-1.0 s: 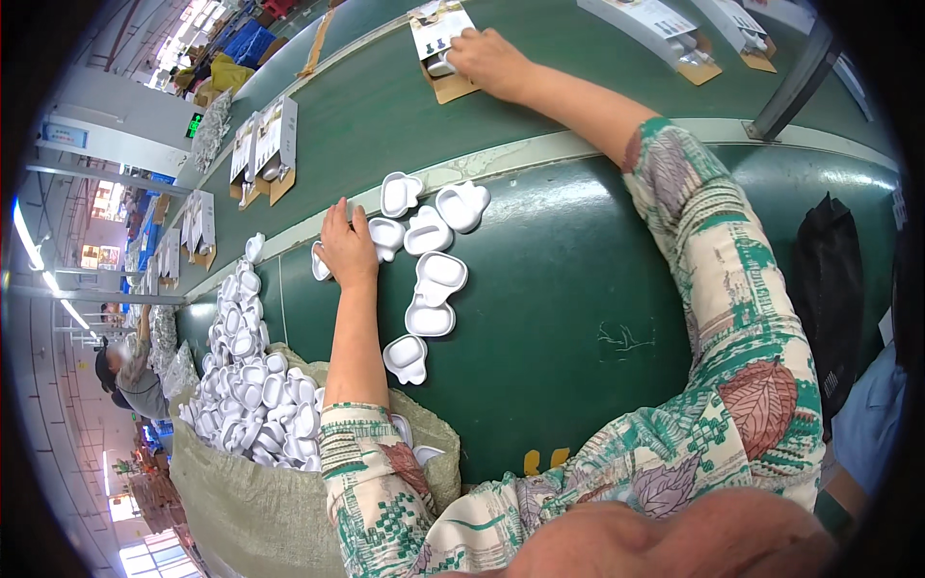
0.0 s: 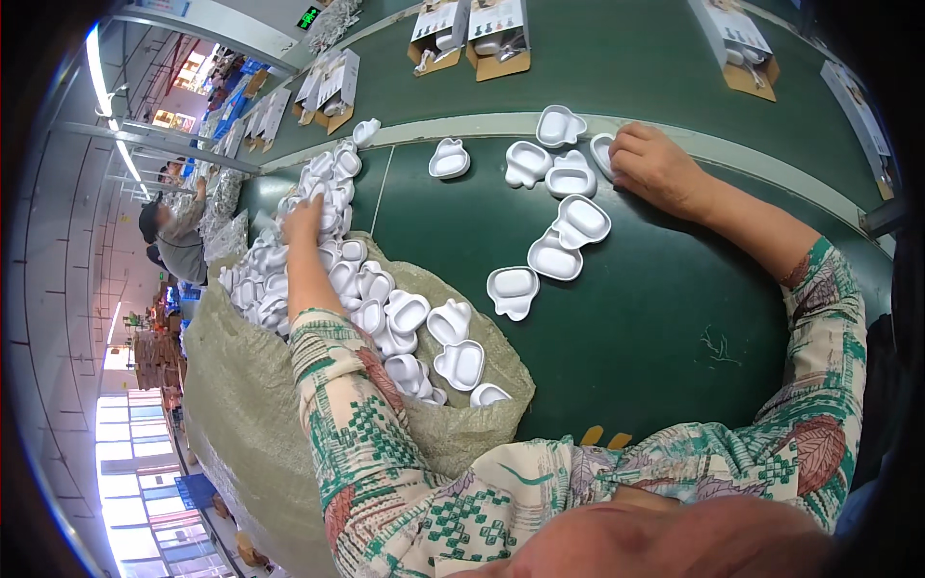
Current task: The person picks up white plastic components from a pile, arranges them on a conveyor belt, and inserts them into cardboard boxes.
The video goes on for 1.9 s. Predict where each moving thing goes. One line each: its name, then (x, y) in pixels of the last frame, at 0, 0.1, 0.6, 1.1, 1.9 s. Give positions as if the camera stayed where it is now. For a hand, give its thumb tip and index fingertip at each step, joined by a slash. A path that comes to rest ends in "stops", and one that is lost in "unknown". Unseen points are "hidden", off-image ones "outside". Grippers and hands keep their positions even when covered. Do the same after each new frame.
white plastic component: (606, 155) (623, 155) (606, 139) (625, 51) (720, 74)
white plastic component: (559, 126) (559, 126) (559, 126) (559, 126) (634, 53)
handful of white plastic components: (327, 205) (357, 192) (451, 164) (475, 158) (479, 159)
white plastic component: (449, 159) (449, 159) (530, 232) (507, 229) (516, 245)
left hand: (321, 195)/(307, 200) (360, 175)/(342, 179) (478, 169)/(457, 150) (495, 169)/(464, 142) (497, 176)/(474, 153)
right hand: (620, 180)/(625, 167) (637, 180)/(639, 169) (618, 172)/(622, 156) (629, 66)/(630, 59) (637, 73)/(634, 68)

